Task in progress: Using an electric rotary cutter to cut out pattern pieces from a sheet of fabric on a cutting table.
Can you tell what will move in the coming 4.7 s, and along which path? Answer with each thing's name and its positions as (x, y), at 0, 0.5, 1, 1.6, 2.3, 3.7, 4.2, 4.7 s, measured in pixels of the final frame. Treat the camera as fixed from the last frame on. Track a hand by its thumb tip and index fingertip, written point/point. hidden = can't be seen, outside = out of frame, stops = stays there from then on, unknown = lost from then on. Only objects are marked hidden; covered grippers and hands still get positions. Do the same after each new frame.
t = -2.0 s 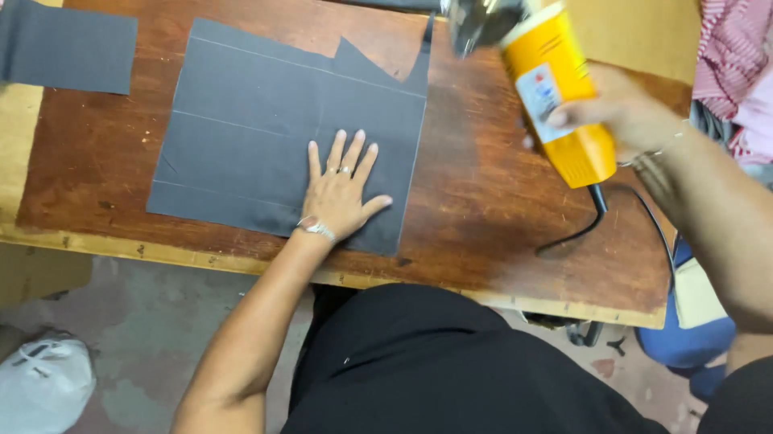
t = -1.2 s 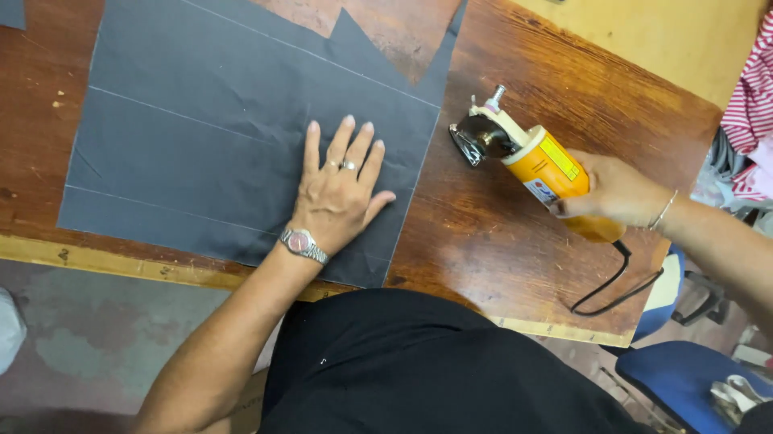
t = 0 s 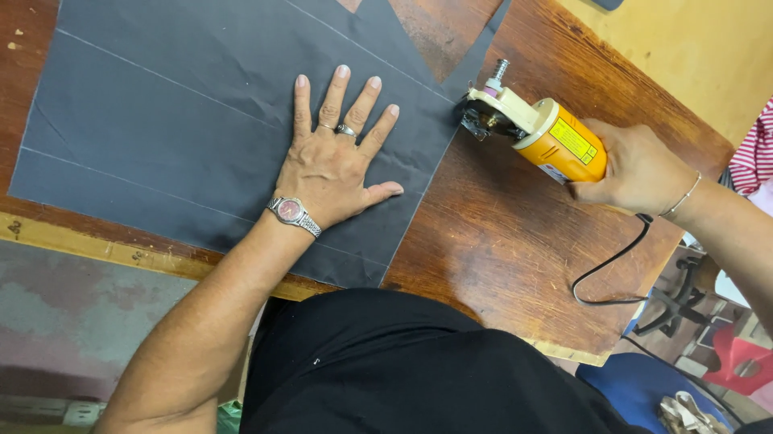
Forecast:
yellow electric rotary cutter with black cord: (550, 139) (547, 132) (540, 126) (528, 115) (511, 96) (480, 70) (471, 61) (456, 50)
left hand: (403, 193)/(400, 108) (402, 193)/(399, 108) (401, 192)/(397, 108) (327, 128)/(293, 30) (317, 125)/(248, 9) (315, 127)/(238, 6) (316, 128)/(235, 2) (316, 129)/(232, 1)
right hand: (570, 189)/(567, 146) (568, 183)/(564, 142) (560, 178)/(558, 138) (547, 169)/(547, 127) (528, 153)/(528, 107) (501, 131)/(512, 88) (491, 124)/(500, 80) (478, 115)/(479, 64)

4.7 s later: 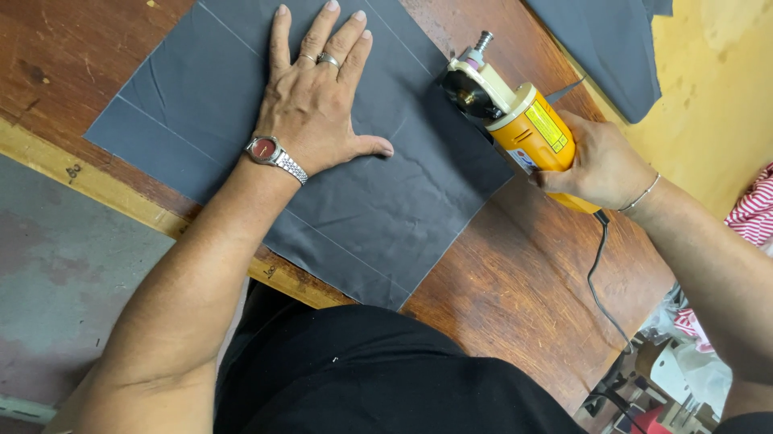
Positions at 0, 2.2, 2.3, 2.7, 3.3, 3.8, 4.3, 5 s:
yellow electric rotary cutter with black cord: (524, 123) hidden outside outside outside outside (685, 217) (567, 189)
jagged dark gray fabric strip: (472, 76) (472, 76) (472, 76) (472, 92) (477, 75) (454, 75) stops
left hand: (395, 155)/(367, 33) (478, 356)/(479, 327) (441, 266)/(442, 259) (466, 70)/(467, 78) (480, 125)/(498, 97) (490, 253)/(523, 218) (489, 282)/(475, 275) (398, 209)/(379, 93)

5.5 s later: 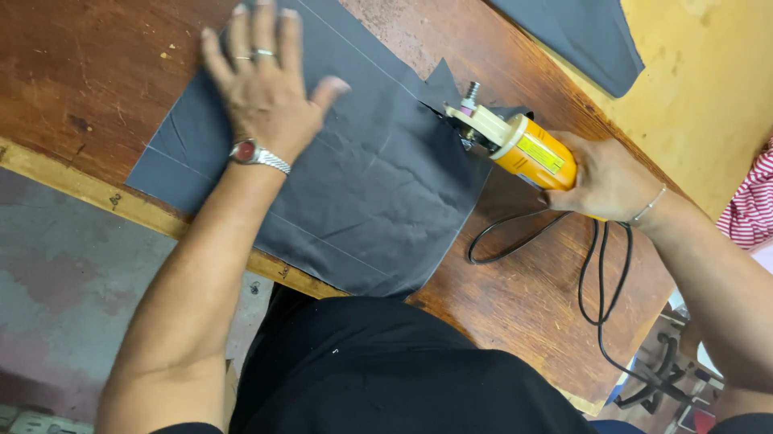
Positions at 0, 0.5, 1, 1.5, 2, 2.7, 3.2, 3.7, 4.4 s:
yellow electric rotary cutter with black cord: (527, 149) (504, 132) (493, 118) (488, 111) (486, 108) (485, 108) (479, 101) (472, 93) (461, 85)
left hand: (339, 86)/(292, 17) (271, 31)/(236, 8) (405, 181)/(383, 89) (406, 182)/(373, 85) (407, 182)/(364, 81) (349, 119)/(311, 30) (347, 118)/(302, 24) (351, 119)/(288, 18) (351, 119)/(280, 14)
right hand: (545, 200)/(533, 142) (516, 185)/(513, 142) (503, 172)/(505, 134) (500, 165)/(503, 126) (501, 162)/(505, 126) (500, 161)/(500, 120) (494, 156)/(499, 116) (488, 149)/(486, 106) (476, 139)/(479, 97)

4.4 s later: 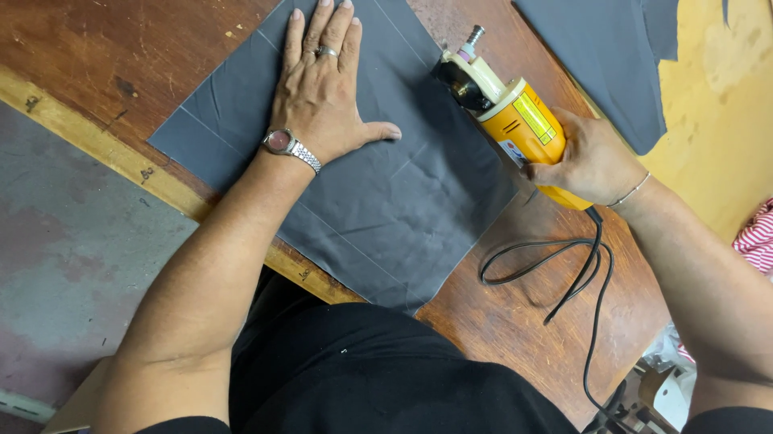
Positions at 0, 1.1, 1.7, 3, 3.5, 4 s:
yellow electric rotary cutter with black cord: (516, 119) (500, 95) (490, 82) (467, 47) (455, 32) (445, 18)
right hand: (523, 174)/(529, 134) (507, 152)/(513, 111) (499, 140)/(503, 100) (475, 111)/(479, 74) (464, 98)/(468, 58) (458, 85)/(465, 48)

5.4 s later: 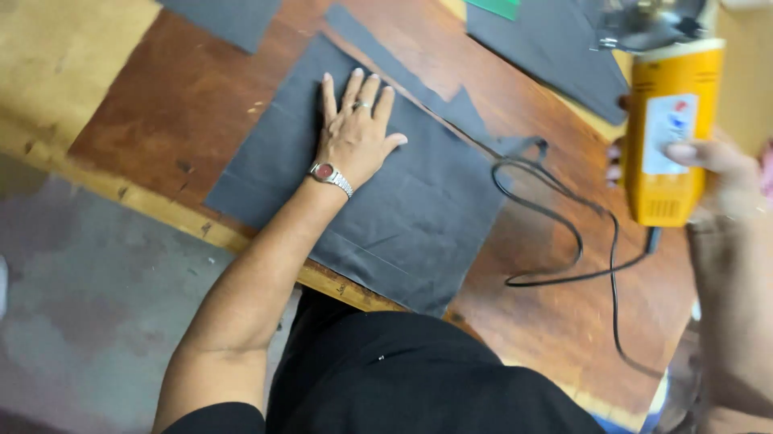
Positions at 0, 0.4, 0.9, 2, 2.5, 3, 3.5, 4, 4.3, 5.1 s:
yellow electric rotary cutter with black cord: (673, 102) outside (739, 274) (563, 272) (564, 259) (557, 264) (549, 262) (547, 262) (544, 259) (532, 251)
jagged dark gray fabric strip: (459, 113) (518, 91) (553, 156) stops
left hand: (408, 139)/(392, 90) (496, 138)/(493, 87) (545, 323)/(560, 287) (463, 285)/(446, 266) (446, 276)/(431, 239) (436, 263)/(409, 223) (435, 266)/(399, 216) stops
right hand: (676, 156)/(628, 107) (740, 311)/(702, 238) (728, 323)/(696, 252) (577, 310)/(566, 267) (578, 298)/(569, 253) (571, 302)/(559, 258) (564, 301)/(552, 257) (560, 301)/(550, 258) (557, 299)/(549, 257) (544, 291)/(537, 249)

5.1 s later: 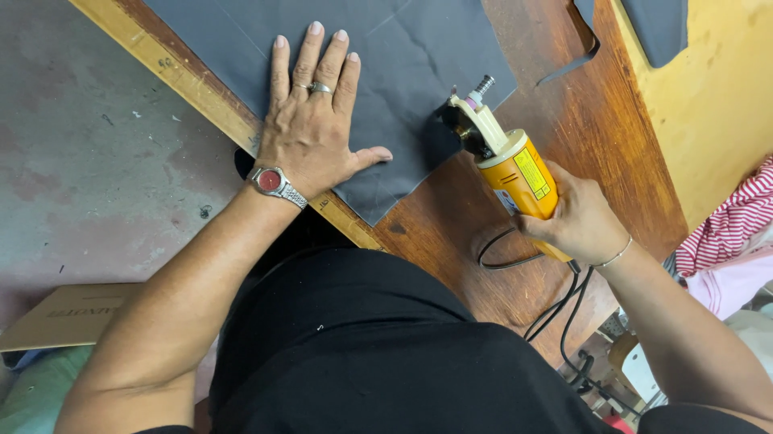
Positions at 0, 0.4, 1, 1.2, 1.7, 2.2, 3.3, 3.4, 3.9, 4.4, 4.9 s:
yellow electric rotary cutter with black cord: (513, 170) (505, 158) (496, 143) (495, 143) (485, 125) (476, 113) (447, 67) (444, 62) (430, 39) (413, 13) outside
left hand: (392, 157)/(356, 53) (392, 158)/(351, 54) (390, 157)/(349, 53) (390, 157)/(350, 53) (388, 155)/(348, 52) (338, 100)/outside (327, 102)/outside (326, 102)/outside (327, 103)/outside (327, 103)/outside (302, 67)/outside
right hand: (511, 220)/(518, 173) (503, 210)/(510, 164) (494, 197)/(500, 153) (492, 195)/(499, 150) (483, 180)/(490, 133) (474, 170)/(480, 119) (442, 131)/(453, 79) (440, 126)/(453, 75) (424, 103)/(436, 52) (411, 80)/(422, 29) (401, 65)/(415, 16)

